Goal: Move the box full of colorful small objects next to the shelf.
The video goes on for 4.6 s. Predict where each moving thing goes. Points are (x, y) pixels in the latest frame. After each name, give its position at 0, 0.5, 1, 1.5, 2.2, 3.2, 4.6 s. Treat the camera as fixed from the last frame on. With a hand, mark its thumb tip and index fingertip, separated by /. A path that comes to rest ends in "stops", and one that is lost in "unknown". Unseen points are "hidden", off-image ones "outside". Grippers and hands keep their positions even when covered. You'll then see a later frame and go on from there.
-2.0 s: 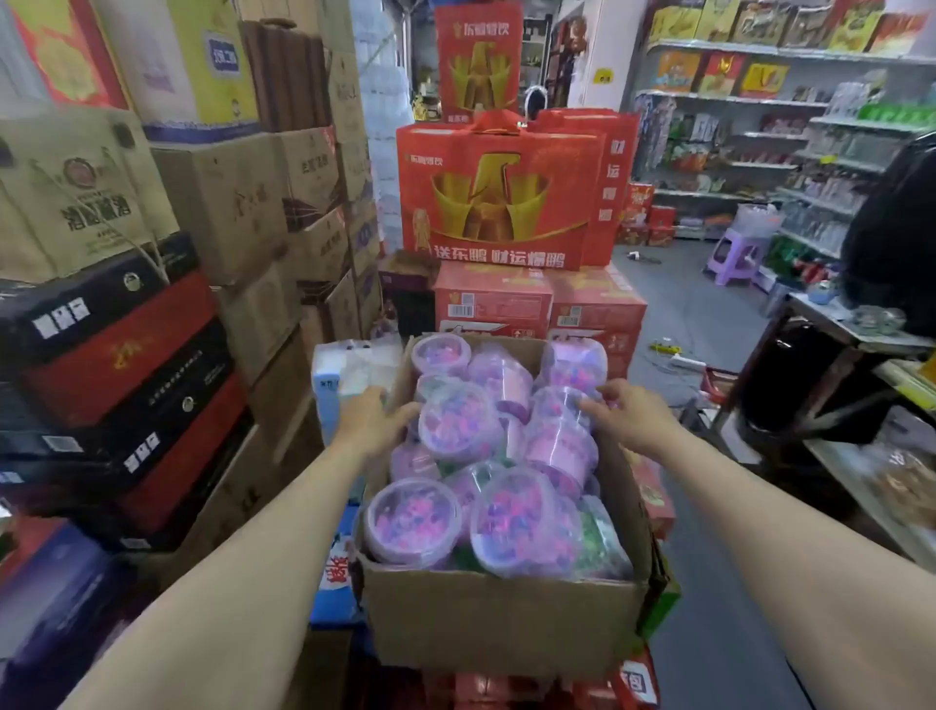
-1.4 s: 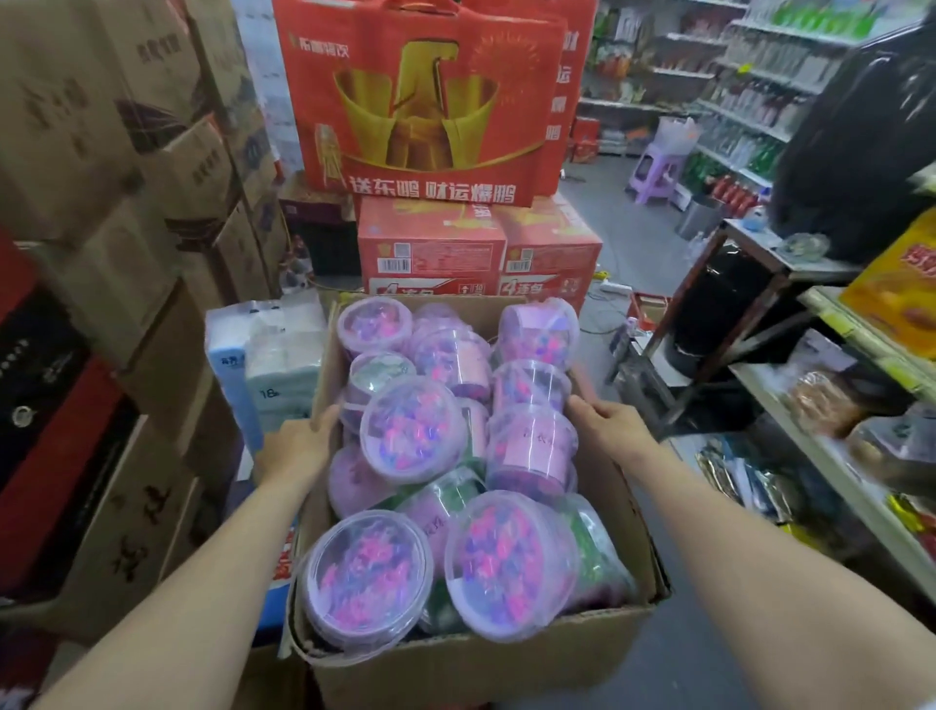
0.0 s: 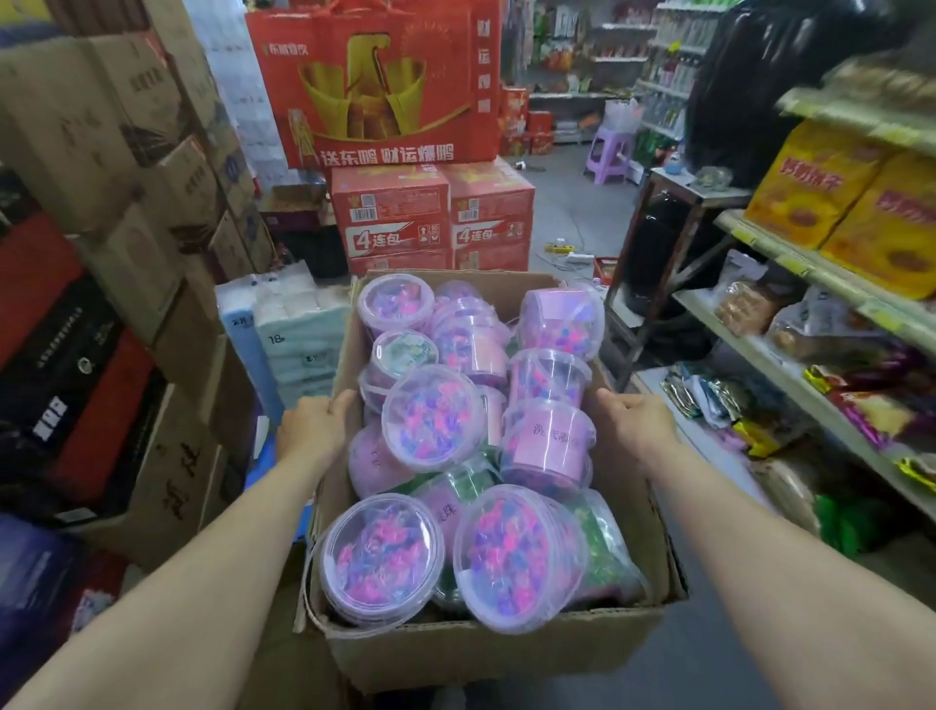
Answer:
open cardboard box of tubs: (483, 476) (663, 659) outside hidden hidden hidden hidden
left hand: (347, 389)/(342, 424) (568, 566)/(547, 583) outside unknown
right hand: (600, 391)/(617, 424) outside unknown

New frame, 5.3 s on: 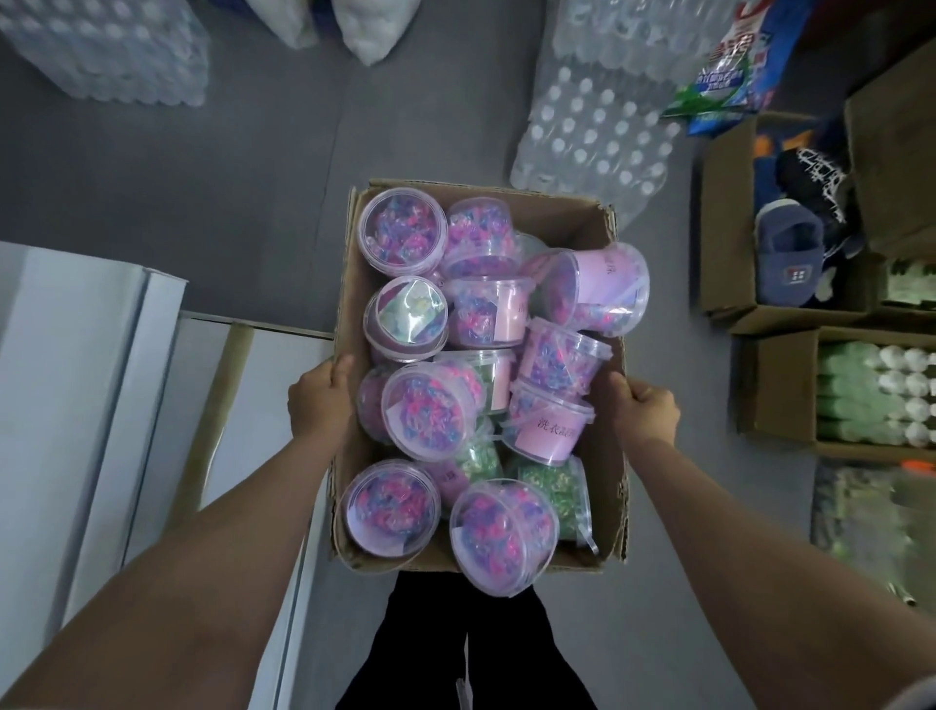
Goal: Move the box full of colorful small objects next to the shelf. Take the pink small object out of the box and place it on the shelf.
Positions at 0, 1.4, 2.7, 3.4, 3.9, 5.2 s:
clear tub of pink items: (431, 410) (433, 412) outside hidden hidden hidden
clear tub of pink items: (546, 425) (541, 432) outside hidden hidden hidden
left hand: (344, 354)/(347, 367) (413, 422)/(412, 439) outside unknown
right hand: (617, 374)/(615, 406) (555, 423)/(564, 434) outside/(508, 620) unknown

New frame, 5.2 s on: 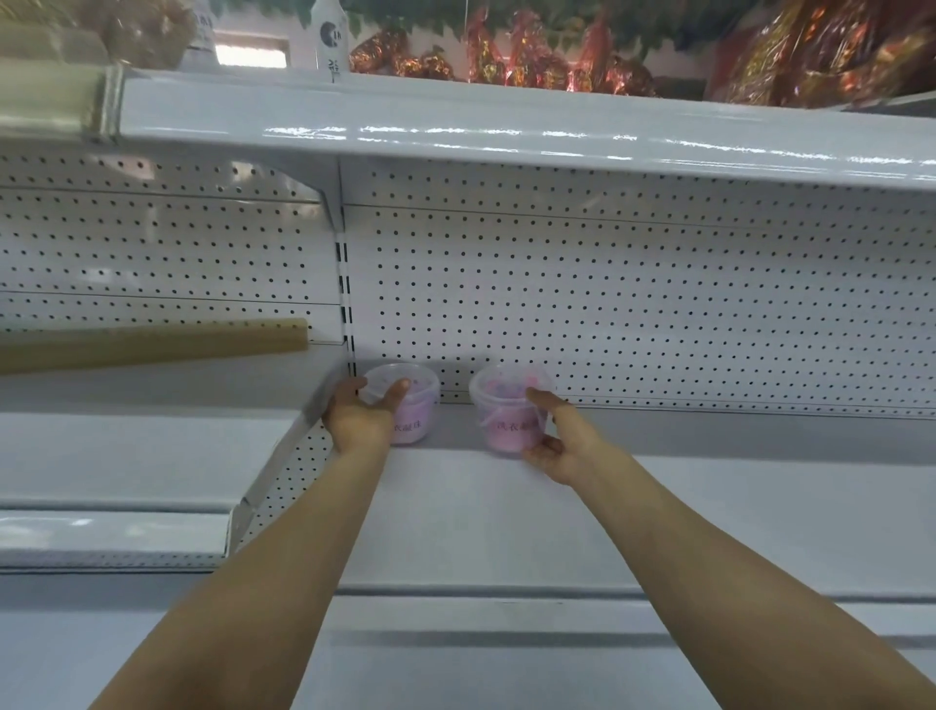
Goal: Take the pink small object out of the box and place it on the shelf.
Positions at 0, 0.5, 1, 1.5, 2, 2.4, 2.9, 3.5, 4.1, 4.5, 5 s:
clear tub of pink items: (510, 408) (490, 410) (485, 409) (475, 397) stops
left hand: (407, 378)/(374, 386) (411, 391)/(388, 378) (407, 391)/(391, 380) (411, 386)/(386, 377) (538, 382)/(509, 354) outside outside outside outside outside outside
right hand: (520, 395)/(531, 407) (498, 389)/(518, 412) (474, 406)/(506, 376) (463, 394)/(499, 366) (616, 392)/(652, 345) outside outside outside outside outside outside

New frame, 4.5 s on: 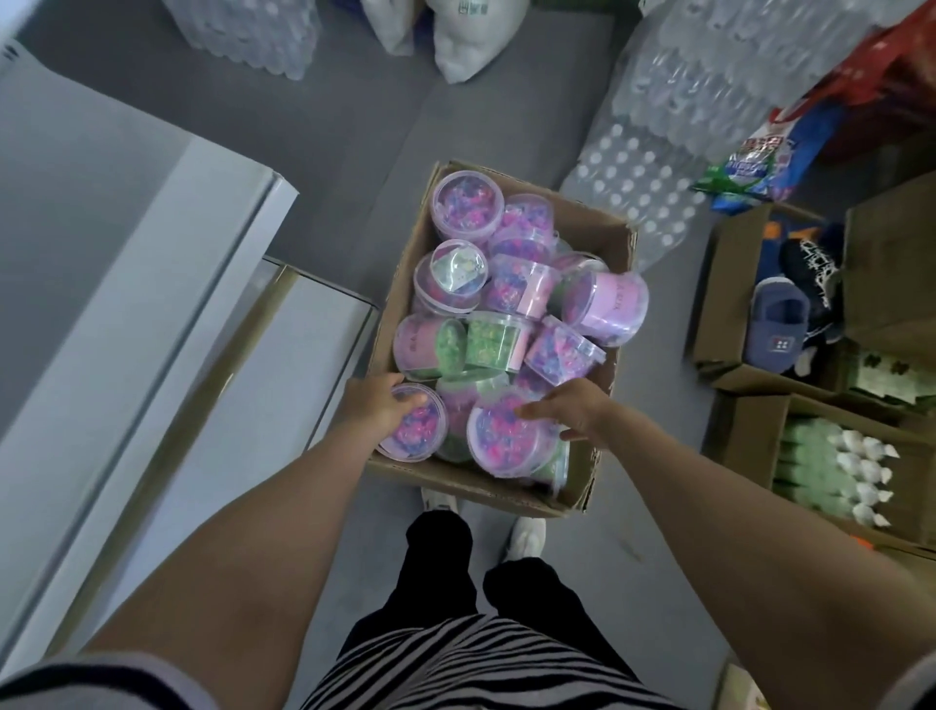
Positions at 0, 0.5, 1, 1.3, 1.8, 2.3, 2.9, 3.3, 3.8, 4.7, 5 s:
clear tub of pink items: (411, 423) (411, 423) (414, 426) (416, 418) (417, 400) outside hidden hidden hidden hidden hidden
clear tub of pink items: (512, 433) (519, 407) (520, 406) (520, 402) (533, 413) outside hidden hidden hidden hidden hidden
left hand: (431, 395)/(404, 379) (431, 396)/(402, 380) (434, 401)/(413, 393) (423, 414)/(398, 407) (397, 396)/(384, 410) outside unknown
right hand: (514, 413)/(539, 408) (529, 402)/(547, 406) (535, 403)/(553, 409) (536, 400)/(554, 404) (555, 412)/(560, 405) (503, 672)/(493, 573) unknown

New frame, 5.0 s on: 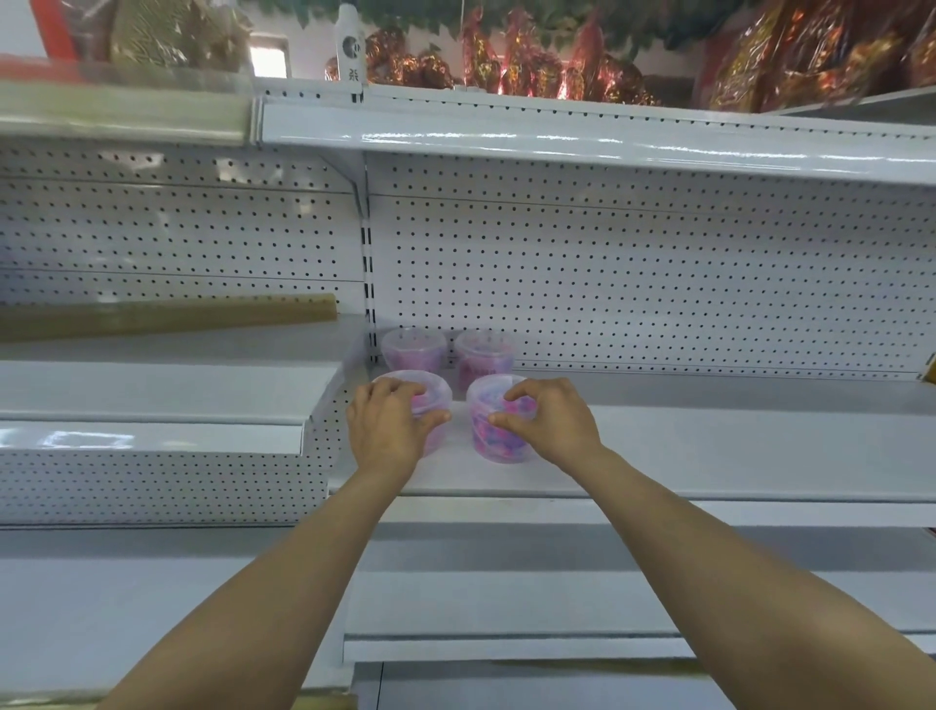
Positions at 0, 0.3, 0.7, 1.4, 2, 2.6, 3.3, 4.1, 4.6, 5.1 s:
clear tub of pink items: (415, 410) (414, 395) (412, 387) stops
clear tub of pink items: (502, 417) (490, 400) (485, 391) (494, 387) stops
left hand: (447, 411)/(418, 390) (438, 397)/(415, 378) (438, 391)/(413, 372) (810, 449)/(770, 389) outside outside outside outside outside outside
right hand: (490, 419)/(508, 402) (477, 398)/(497, 377) (476, 392)/(496, 366) outside outside outside outside outside outside outside

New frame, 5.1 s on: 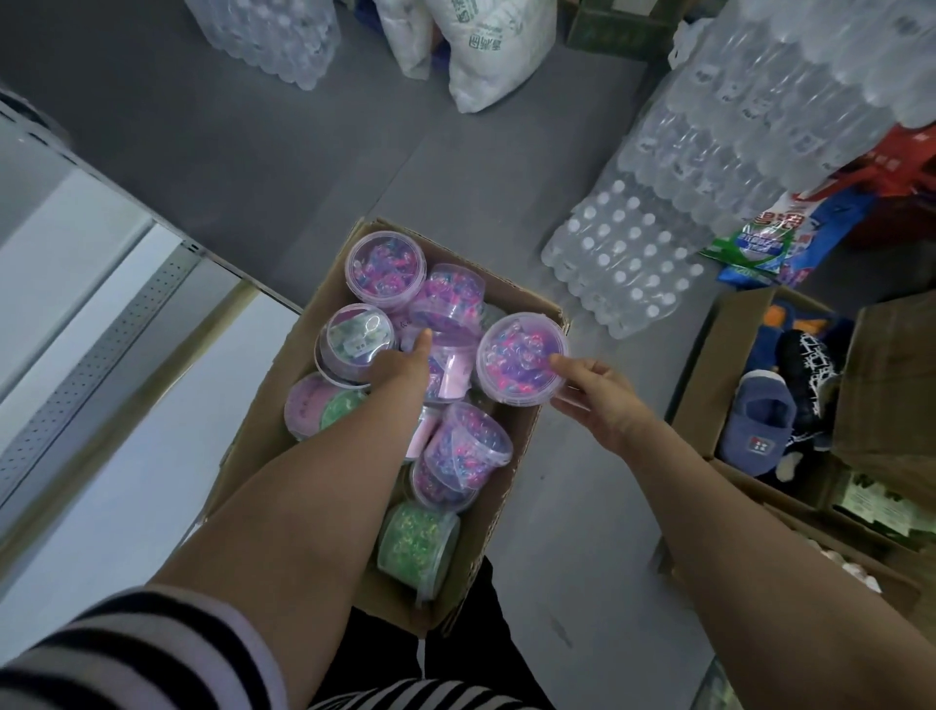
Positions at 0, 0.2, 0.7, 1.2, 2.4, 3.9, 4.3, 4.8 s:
clear tub of pink items: (522, 359) (531, 367) (529, 400) (384, 502) hidden hidden hidden hidden
clear tub of pink items: (442, 366) (442, 369) (429, 368) (253, 472) hidden hidden hidden hidden
left hand: (428, 330)/(395, 362) (434, 332)/(402, 361) (429, 372)/(417, 364) (219, 489)/(230, 473) unknown
right hand: (546, 359)/(564, 373) (556, 372)/(570, 386) (551, 416)/(556, 420) (402, 540)/(422, 526) unknown

